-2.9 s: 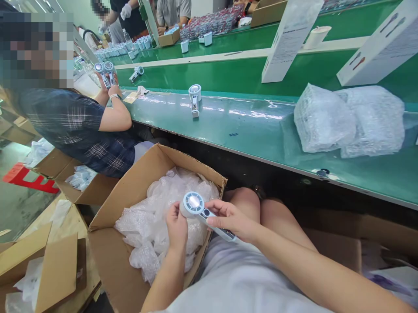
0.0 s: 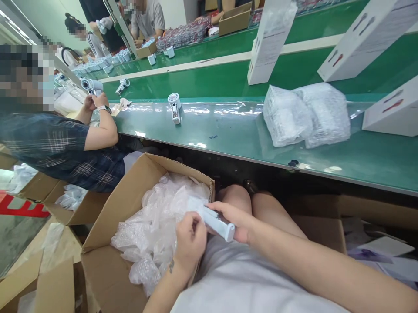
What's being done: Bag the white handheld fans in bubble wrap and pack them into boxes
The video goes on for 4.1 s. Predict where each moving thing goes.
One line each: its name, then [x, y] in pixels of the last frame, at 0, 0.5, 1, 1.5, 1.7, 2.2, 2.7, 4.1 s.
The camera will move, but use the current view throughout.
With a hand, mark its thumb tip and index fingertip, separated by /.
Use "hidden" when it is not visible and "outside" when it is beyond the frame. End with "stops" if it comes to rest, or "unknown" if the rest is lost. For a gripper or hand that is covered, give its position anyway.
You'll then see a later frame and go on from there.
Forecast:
white handheld fan: [210, 219] [195, 197] [239, 117] [252, 124] stops
bubble wrap bag: [196, 209] [196, 197] [239, 119] [251, 126] stops
white handheld fan: [175, 107] [175, 107] [175, 107] [191, 145] [196, 173] [207, 206] [212, 212] [197, 205]
bubble wrap bag: hidden hidden hidden hidden hidden [183, 197] [180, 188] [197, 207]
left hand: [201, 221]/[203, 223] [184, 198]/[184, 189] [180, 114]/[172, 117] [191, 163]/[188, 165] [185, 195]/[183, 189] [184, 196]/[188, 197] [189, 207]/[193, 209] [184, 205]/[186, 209]
right hand: [205, 207]/[208, 209] [212, 177]/[212, 193] [239, 128]/[246, 112] [193, 143]/[194, 145] [189, 169]/[193, 172] [201, 198]/[199, 195] [204, 201]/[202, 197] [203, 193]/[211, 199]

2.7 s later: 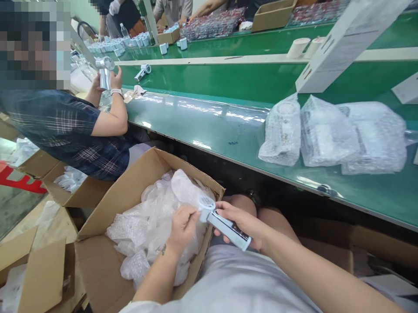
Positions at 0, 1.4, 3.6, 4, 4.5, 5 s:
white handheld fan: [221, 223] [212, 219] outside hidden hidden hidden
bubble wrap bag: [189, 191] [210, 218] outside hidden hidden hidden
left hand: [197, 214]/[201, 216] [194, 214]/[195, 217] outside unknown
right hand: [214, 210]/[210, 205] [219, 205]/[229, 214] unknown

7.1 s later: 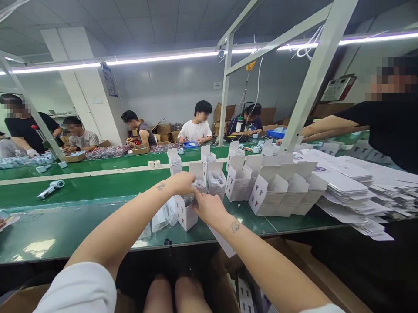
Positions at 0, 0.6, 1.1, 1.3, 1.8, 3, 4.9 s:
bubble-wrapped fan: [172, 211] [172, 211] [172, 211] [172, 211] [174, 206] [187, 196] hidden
white product box: [187, 212] [182, 207] [142, 172] [141, 173] [148, 172] stops
white product box: [223, 237] [212, 205] [208, 213] [209, 213] [204, 212] [185, 215] [132, 168]
left hand: [193, 192]/[192, 188] [172, 204]/[175, 205] [138, 171]/[140, 172] [136, 172]/[138, 172] [176, 218]/[187, 216] [182, 196]/[188, 187] [146, 181]/[140, 179]
right hand: [197, 205]/[194, 188] [204, 201]/[208, 203] [208, 205]/[201, 200] [206, 203]/[204, 196] [201, 208]/[205, 196] [187, 214]/[191, 196] unknown

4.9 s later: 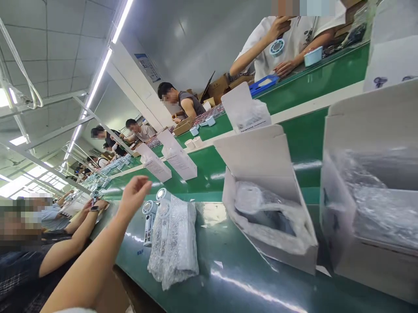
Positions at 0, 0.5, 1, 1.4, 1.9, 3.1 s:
bubble-wrapped fan: [183, 239] [187, 223] [172, 235] outside [62, 301] [166, 248]
left hand: [154, 185]/[151, 180] [193, 257]/[191, 230] [157, 249]/[160, 230] outside outside/[59, 295] outside/[141, 273]

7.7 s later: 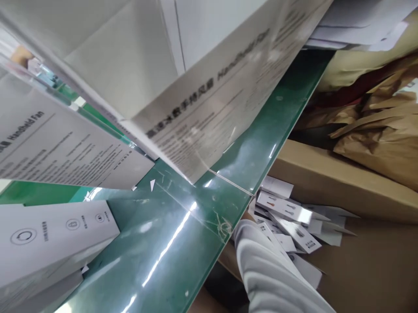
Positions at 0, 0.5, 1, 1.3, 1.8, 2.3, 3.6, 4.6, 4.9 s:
white product box: hidden hidden hidden hidden [170, 261] hidden hidden outside hidden

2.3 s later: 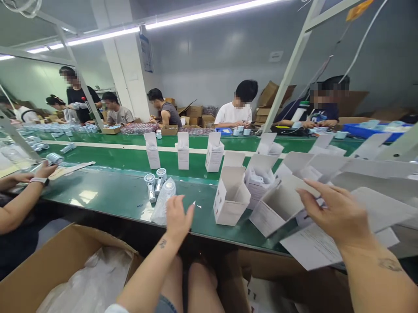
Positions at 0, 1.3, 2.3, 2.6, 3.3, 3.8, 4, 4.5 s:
white handheld fan: [164, 202] [233, 178] [231, 175] [227, 176] [224, 190] hidden hidden hidden
bubble wrap bag: [164, 203] [238, 178] [233, 176] [229, 176] [225, 191] hidden hidden hidden
white product box: [231, 197] [231, 197] [231, 197] [231, 197] [221, 209] [219, 202] [222, 189] [155, 156]
white product box: [274, 209] [285, 201] [285, 201] [285, 201] [285, 201] [285, 201] [285, 201] hidden
white product box: [323, 242] [327, 242] [310, 221] [316, 223] [316, 223] [316, 223] [316, 223] hidden
left hand: [193, 208]/[184, 197] [225, 167]/[228, 161] [216, 162]/[228, 159] [212, 163]/[222, 159] [230, 177]/[236, 179] [227, 214]/[226, 199] [227, 208]/[229, 204] [147, 161]/[153, 162]
right hand: [299, 190]/[299, 180] [332, 200]/[347, 191] [312, 211]/[310, 203] [244, 194]/[251, 172] [232, 204]/[234, 179] [225, 205]/[229, 190] [227, 208]/[230, 190] [189, 189]/[193, 179]

